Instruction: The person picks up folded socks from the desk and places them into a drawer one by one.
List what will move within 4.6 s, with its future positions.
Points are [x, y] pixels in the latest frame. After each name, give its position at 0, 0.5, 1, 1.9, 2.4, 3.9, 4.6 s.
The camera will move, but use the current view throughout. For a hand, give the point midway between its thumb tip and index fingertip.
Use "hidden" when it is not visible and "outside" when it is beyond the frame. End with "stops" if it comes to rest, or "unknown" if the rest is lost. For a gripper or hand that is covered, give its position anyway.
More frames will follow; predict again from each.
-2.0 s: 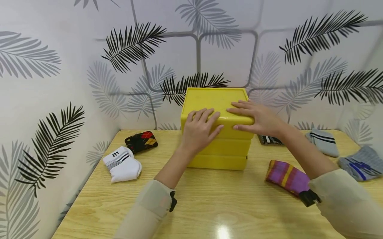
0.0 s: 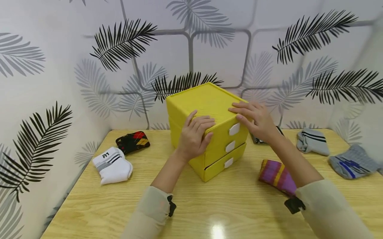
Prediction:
yellow three-drawer cabinet: [208, 128] [213, 126] [213, 127] [210, 122] [209, 122] [207, 118] [207, 118]
yellow drawer with white handle: [232, 129] [216, 134] [216, 133] [211, 126] stops
yellow drawer with white handle: [229, 147] [215, 152] [215, 152] [210, 145] [210, 144] [199, 145] [199, 145]
left hand: [213, 127] [191, 122] [206, 127] [202, 120] [203, 115] unknown
right hand: [231, 114] [226, 122] [230, 127] [225, 121] [225, 121] [208, 124] [208, 126]

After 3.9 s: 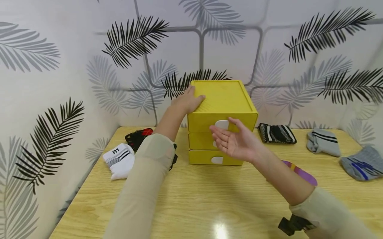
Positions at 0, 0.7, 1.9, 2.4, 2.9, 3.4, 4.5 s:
yellow drawer with white handle: [222, 123] [223, 124] [227, 137] [230, 144] [228, 146] stops
purple socks with orange stripes: [299, 173] [299, 173] [299, 173] [299, 173] [299, 173] [299, 173] [292, 179]
right hand: [218, 121] [218, 123] [223, 144] [227, 156] [225, 161] [225, 166] [279, 163]

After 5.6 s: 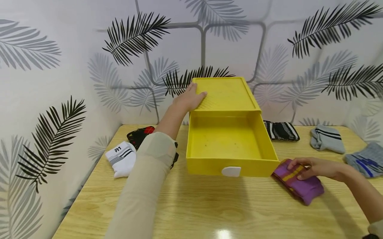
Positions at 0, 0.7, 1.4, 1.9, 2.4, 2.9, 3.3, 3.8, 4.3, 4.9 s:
purple socks with orange stripes: [297, 181] [297, 181] [300, 182] [304, 161] [313, 137] [303, 127] [285, 124] [257, 136] [244, 138] [239, 140]
right hand: [286, 169] [287, 166] [294, 166] [302, 148] [312, 125] [303, 115] [286, 112] [259, 122] [246, 125] [240, 130]

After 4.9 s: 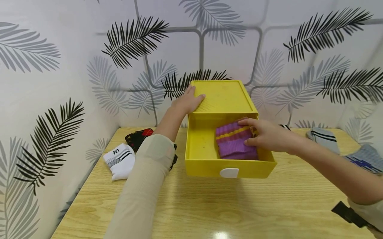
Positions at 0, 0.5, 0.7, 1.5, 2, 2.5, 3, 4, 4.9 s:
black socks with white stripes: [284, 127] [284, 127] [284, 127] [278, 132] [277, 136] [277, 139] [277, 142] [284, 143] [296, 130]
right hand: [238, 132] [254, 122] [263, 111] [258, 129] [267, 144] unknown

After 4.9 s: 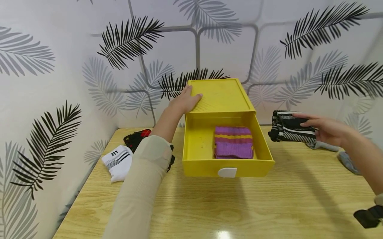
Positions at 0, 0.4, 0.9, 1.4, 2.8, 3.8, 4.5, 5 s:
black socks with white stripes: [293, 127] [296, 117] [291, 113] [270, 117] [206, 141] stops
right hand: [290, 119] [294, 109] [289, 102] [269, 104] [209, 136] [233, 149] [219, 170] [221, 159]

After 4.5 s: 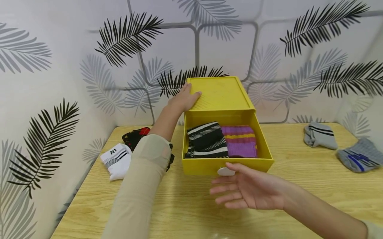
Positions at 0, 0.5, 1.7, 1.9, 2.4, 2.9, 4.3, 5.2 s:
yellow drawer with white handle: [226, 146] [228, 142] [221, 126] [220, 123] stops
yellow drawer with white handle: hidden hidden [208, 141] [208, 141] [208, 141] [217, 139] [221, 149] [223, 161]
right hand: [218, 169] [221, 158] [214, 129] [214, 127] [213, 124] [214, 139] [218, 155] [220, 174]

